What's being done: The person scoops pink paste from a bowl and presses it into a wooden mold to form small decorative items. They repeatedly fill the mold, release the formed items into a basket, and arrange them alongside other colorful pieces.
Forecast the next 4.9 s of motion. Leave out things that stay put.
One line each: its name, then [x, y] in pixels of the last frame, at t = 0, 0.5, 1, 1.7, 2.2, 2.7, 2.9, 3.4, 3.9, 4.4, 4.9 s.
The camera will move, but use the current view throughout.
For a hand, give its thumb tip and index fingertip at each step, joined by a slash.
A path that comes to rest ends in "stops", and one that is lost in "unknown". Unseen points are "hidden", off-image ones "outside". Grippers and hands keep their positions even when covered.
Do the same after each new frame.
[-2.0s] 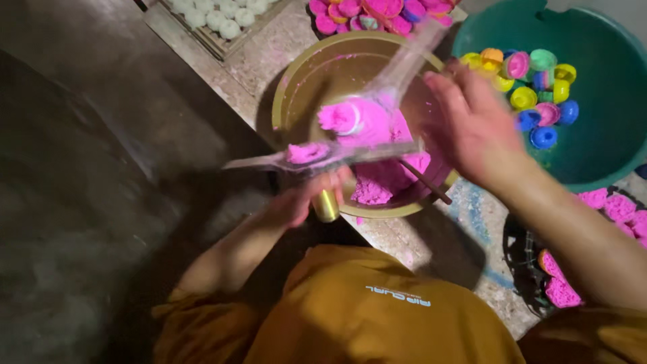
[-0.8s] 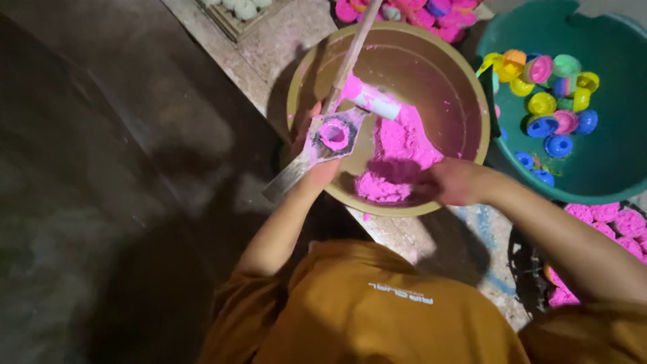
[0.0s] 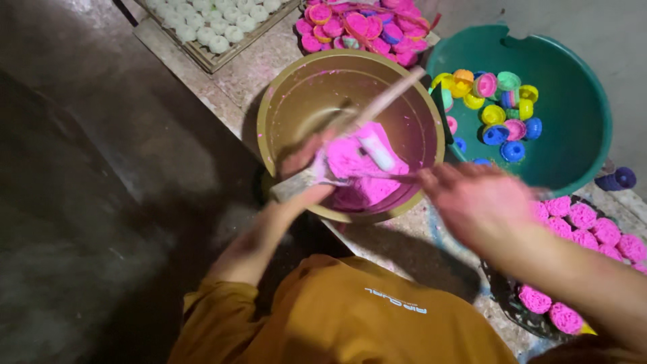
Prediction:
wooden dough press with brass nozzle: [339, 157] [327, 138] [358, 163] [352, 164] [330, 118] [327, 118] [291, 97] [527, 278] outside outside outside
wooden-handled spatula: [389, 176] [399, 161] [439, 189] [439, 188] [366, 164] [369, 173] [393, 174] [385, 181] stops
round black basket tray of filled molds: [566, 263] [566, 263] [566, 263] [566, 263] [566, 263] [566, 263] [566, 263] [566, 263] [566, 263] [566, 263] [569, 292]
left hand: [332, 149]/[344, 128] [331, 150]/[321, 106] [361, 175]/[367, 132] [351, 164]/[355, 130] [339, 132]/[316, 90] [338, 138]/[300, 85] [312, 114]/[308, 105] [463, 291]/[481, 261] outside [590, 355]/[608, 312] [470, 260]/[468, 230]
right hand: [444, 200]/[417, 171] [443, 188]/[428, 164] [383, 192]/[380, 172] [382, 188]/[375, 177] [375, 187]/[369, 159] [380, 185]/[371, 162] [402, 185]/[391, 165] outside/[646, 223] outside outside outside

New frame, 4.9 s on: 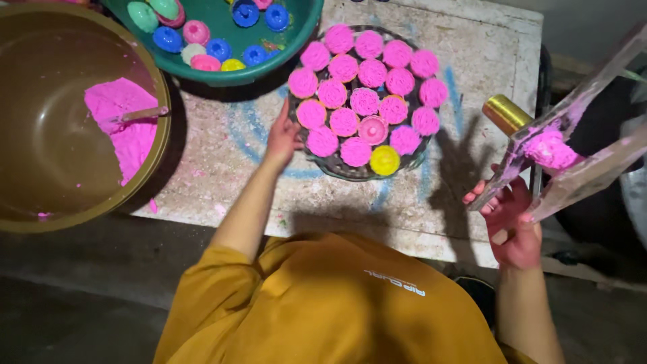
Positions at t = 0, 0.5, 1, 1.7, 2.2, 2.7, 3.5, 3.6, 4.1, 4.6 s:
wooden dough press with brass nozzle: [548, 150] [455, 131] [395, 141] [375, 131] [379, 125] [392, 125] [427, 108] [422, 109] [380, 97] [367, 95]
left hand: [300, 126]/[286, 98] [310, 98]/[307, 76] [311, 59]/[336, 56] [306, 51]/[320, 60] [311, 44]/[328, 52] [321, 40]/[338, 46] [336, 145]/[346, 115] [347, 140]/[345, 105] [298, 32]/[315, 48] [294, 32]/[307, 49]
right hand: [529, 217]/[499, 169] [490, 180]/[437, 157] [436, 153]/[415, 183] [396, 148]/[389, 159] [404, 145]/[401, 165] [416, 143]/[418, 171] [448, 135]/[427, 149] [444, 135]/[423, 153] [405, 103]/[412, 138] [390, 102]/[398, 125]

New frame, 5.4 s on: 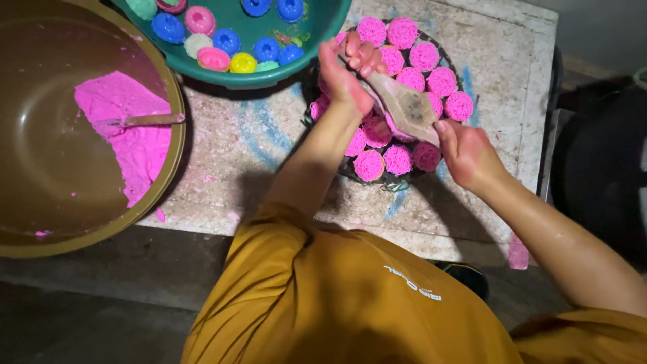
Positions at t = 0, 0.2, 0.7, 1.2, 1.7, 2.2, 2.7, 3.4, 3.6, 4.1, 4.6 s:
wooden dough press with brass nozzle: [409, 108] [420, 102] [447, 104] [514, 184] [484, 188] [477, 181] stops
yellow plastic mold cup: hidden hidden hidden hidden outside outside outside outside outside [341, 87] [364, 101]
blue plastic mold cup: hidden hidden hidden hidden hidden hidden hidden outside outside [298, 123] [339, 114]
pink plastic mold cup: hidden hidden hidden hidden hidden hidden hidden outside outside [314, 110] [349, 109]
mint green plastic mold cup: hidden hidden hidden hidden hidden hidden hidden outside outside [329, 100] [358, 105]
mint green plastic mold cup: hidden hidden hidden hidden outside outside outside outside outside [302, 63] [296, 64]
pink plastic mold cup: hidden hidden hidden hidden outside outside outside outside [229, 19] [295, 123] [290, 111]
mint green plastic mold cup: hidden hidden hidden hidden hidden hidden hidden hidden [220, 25] [297, 132] [296, 114]
left hand: [338, 39]/[350, 58] [346, 31]/[358, 51] [372, 95]/[381, 98] [334, 168]/[326, 124] [240, 157]/[241, 122] outside outside outside outside [311, 100]/[318, 63] [305, 81]/[305, 65]
right hand: [444, 123]/[448, 143] [452, 119]/[452, 136] [477, 135]/[460, 150] [499, 216]/[499, 227] [467, 212]/[493, 218] outside outside outside [228, 22]/outside [366, 56]/[364, 54] [368, 99]/[361, 86]

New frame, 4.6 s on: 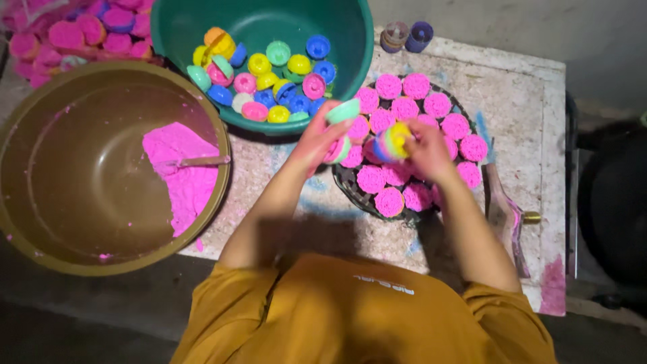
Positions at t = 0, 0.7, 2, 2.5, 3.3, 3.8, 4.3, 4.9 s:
yellow plastic mold cup: [399, 139] [386, 118] [419, 83] [428, 104] stops
blue plastic mold cup: [380, 150] [363, 121] [368, 123] [368, 123] [368, 123] [369, 124] [364, 123] [354, 122]
pink plastic mold cup: [386, 146] [371, 122] [379, 93] stops
mint green plastic mold cup: [391, 143] [376, 119] [405, 83] stops
mint green plastic mold cup: [343, 111] [310, 122] [332, 139] [360, 146] [401, 117] stops
pink plastic mold cup: [333, 150] [304, 157] [323, 169] [346, 167] [367, 151] [391, 151] [392, 148] [383, 148]
mint green plastic mold cup: [343, 151] [313, 157] [333, 170] hidden hidden [366, 160] stops
left hand: [351, 124]/[350, 112] [317, 132]/[315, 121] [336, 151]/[334, 140] [366, 157]/[359, 136] [359, 153]/[367, 134] [364, 121]/[362, 107] [355, 124]/[359, 110] [288, 99]/[299, 55]
right hand: [401, 137]/[394, 126] [388, 116]/[388, 109] [430, 81]/[432, 74] [428, 108]/[432, 93] [380, 154]/[382, 139] [402, 141]/[401, 133] [402, 139]/[412, 131] [375, 138]/[377, 130]

